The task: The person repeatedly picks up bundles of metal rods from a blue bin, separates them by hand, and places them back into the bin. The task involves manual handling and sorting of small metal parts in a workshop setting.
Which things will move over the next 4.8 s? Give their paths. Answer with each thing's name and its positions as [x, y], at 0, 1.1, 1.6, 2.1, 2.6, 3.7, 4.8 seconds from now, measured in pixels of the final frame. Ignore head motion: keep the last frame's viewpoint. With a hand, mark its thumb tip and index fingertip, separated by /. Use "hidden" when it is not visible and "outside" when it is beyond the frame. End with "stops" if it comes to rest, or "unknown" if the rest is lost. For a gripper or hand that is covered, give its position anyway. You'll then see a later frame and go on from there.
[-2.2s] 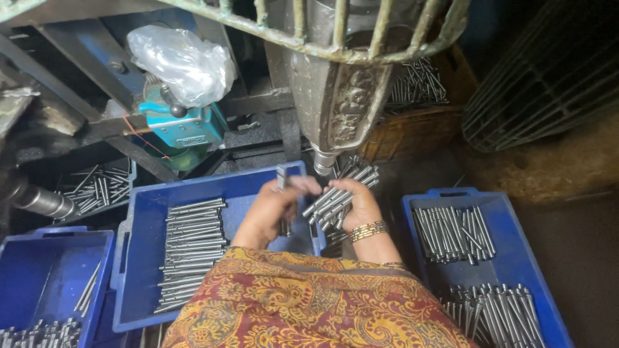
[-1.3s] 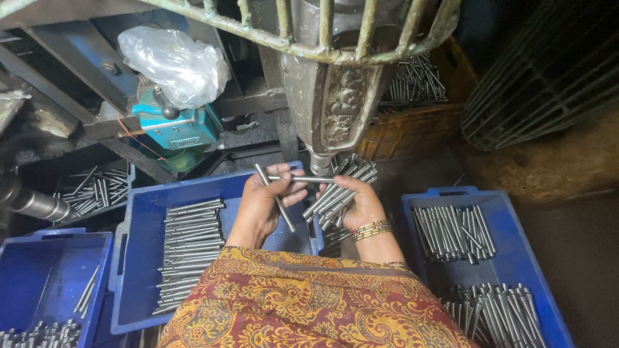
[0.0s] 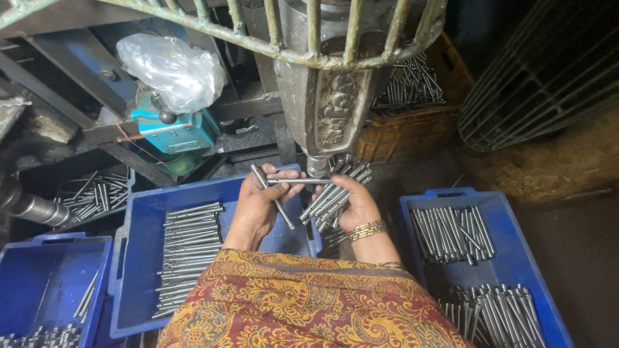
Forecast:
bundle of steel rods: [337, 193] [331, 197] [334, 196] [332, 197] [347, 230] [480, 225] [447, 210]
steel rod: [273, 197] [294, 181] [297, 180] [298, 187] hidden hidden hidden
left hand: [289, 184]/[275, 170] [286, 175]/[277, 174] [291, 176]/[281, 173] [298, 184]/[287, 182] [358, 289]/[343, 214] [392, 285]/[403, 225] [230, 278]/[213, 234]
right hand: [325, 177]/[328, 179] [322, 181]/[325, 181] [328, 180]/[328, 176] [328, 179]/[328, 176] [321, 248]/[347, 213] [466, 236]/[482, 223] [446, 216]/[444, 215]

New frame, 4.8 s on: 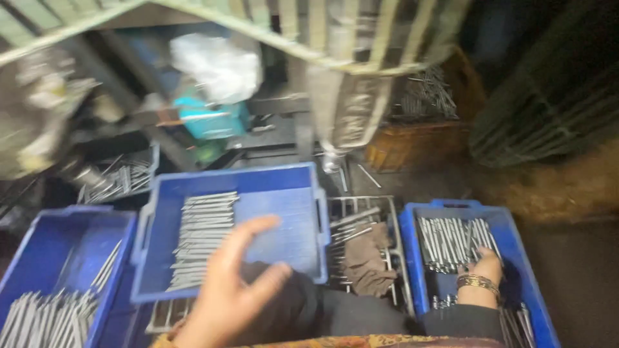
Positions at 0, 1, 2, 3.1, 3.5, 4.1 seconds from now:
bundle of steel rods: [481, 242] [519, 270] stops
bundle of steel rods: [203, 242] [228, 247] [239, 250] [286, 208] [325, 214] [321, 212]
left hand: [279, 267]/[269, 224] [195, 268]/[176, 274] [199, 275]/[178, 273] [279, 196]/[275, 186] [329, 194]/[326, 193] [322, 190]/[318, 191]
right hand: [479, 248]/[477, 247] [225, 277]/[222, 234] [236, 269]/[233, 241] [333, 193]/[329, 179] [354, 209]/[351, 204] [368, 202]/[370, 197]

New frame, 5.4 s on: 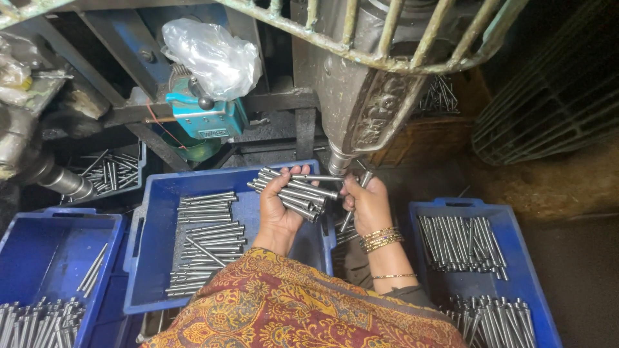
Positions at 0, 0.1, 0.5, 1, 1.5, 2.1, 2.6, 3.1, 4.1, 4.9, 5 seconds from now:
right hand: [346, 176]/[350, 181] [346, 176]/[350, 184] [348, 168]/[343, 186] [366, 177]/[363, 184] [347, 179]/[347, 179] [351, 178]/[348, 180] [348, 179]/[347, 179] [345, 180]/[351, 183] [344, 176]/[346, 179] stops

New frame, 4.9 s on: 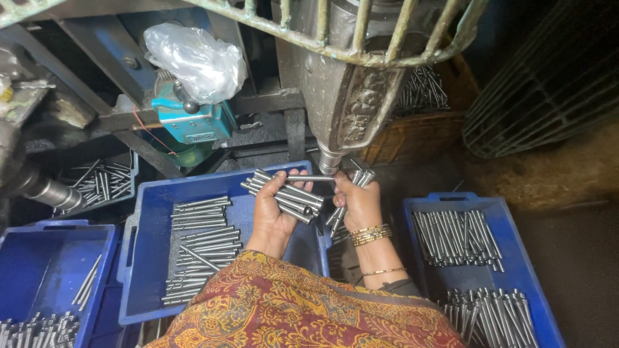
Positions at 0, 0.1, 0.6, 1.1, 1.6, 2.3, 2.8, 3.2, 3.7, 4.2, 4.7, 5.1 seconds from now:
bundle of steel rods: [350, 201] [351, 200] [352, 209] [351, 203] [349, 203] [350, 203] [352, 200] [381, 184] [350, 202] [351, 199] [339, 216] [348, 202]
left hand: [287, 174]/[282, 175] [287, 174]/[283, 175] [296, 184]/[285, 171] [291, 176]/[285, 177] [289, 174]/[287, 177] [291, 176]/[287, 178] [290, 177]/[286, 178] [287, 174]/[282, 175] [292, 175]/[287, 176] [290, 172]/[290, 173] [286, 171]/[285, 175] [300, 177]/[291, 173]
right hand: [336, 173]/[340, 177] [336, 172]/[340, 176] [339, 183]/[343, 182] [336, 173]/[339, 178] [337, 169]/[337, 182] [336, 170]/[338, 184] [335, 169]/[338, 183] [372, 163]/[370, 164] [335, 180]/[340, 180] [337, 177]/[342, 176] [315, 205]/[319, 198] [329, 181]/[336, 183]

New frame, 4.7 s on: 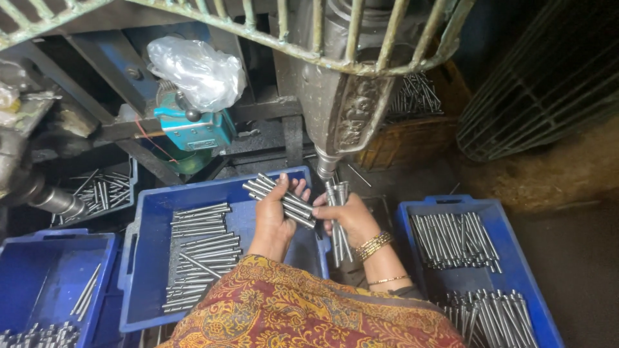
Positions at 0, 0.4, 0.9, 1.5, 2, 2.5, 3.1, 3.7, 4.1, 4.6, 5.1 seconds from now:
bundle of steel rods: [339, 220] [347, 206] [348, 204] [348, 205] [344, 223] [346, 206] [348, 207] [347, 204] [343, 220] [352, 206] [355, 204]
left hand: [286, 177]/[285, 181] [299, 182]/[291, 179] [305, 187]/[295, 176] [303, 187]/[296, 177] [295, 181]/[297, 168] [291, 180]/[290, 182] [292, 178]/[290, 186] [291, 179]/[288, 184] [290, 178]/[284, 178] [288, 180]/[288, 181] [283, 179]/[284, 179]
right hand: [315, 209]/[319, 203] [328, 186]/[335, 188] [333, 185]/[339, 188] [334, 187]/[340, 185] [322, 201]/[326, 200] [330, 186]/[336, 189] [334, 186]/[340, 187] [334, 186]/[340, 187] [323, 205]/[325, 201] [338, 186]/[341, 187] [339, 188]/[344, 188]

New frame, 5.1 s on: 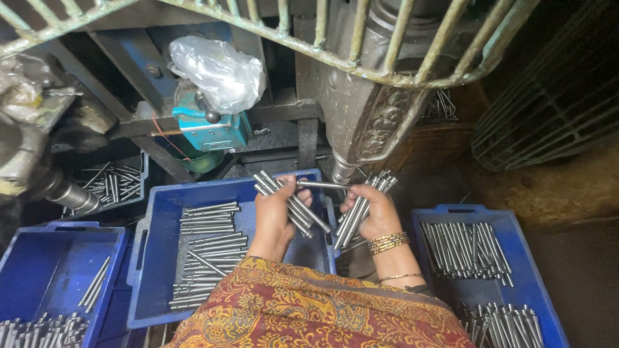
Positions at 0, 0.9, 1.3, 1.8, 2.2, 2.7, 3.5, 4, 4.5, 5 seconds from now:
bundle of steel rods: [364, 208] [359, 205] [360, 205] [359, 204] [357, 205] [358, 205] [357, 205] [356, 203] [345, 218] [361, 203]
left hand: [292, 180]/[293, 180] [301, 183]/[300, 175] [300, 178]/[300, 184] [292, 170]/[298, 190] [291, 170]/[296, 189] [294, 175]/[296, 191] [294, 176]/[295, 190] [297, 180]/[297, 192] [302, 187]/[298, 168] [299, 182]/[300, 175]
right hand: [348, 191]/[353, 191] [345, 191]/[353, 190] [347, 188]/[356, 188] [348, 187]/[354, 185] [349, 186]/[352, 182] [349, 186]/[352, 181] [349, 188]/[352, 185] [348, 187]/[350, 188] [332, 203]/[331, 194] [347, 190]/[355, 187]

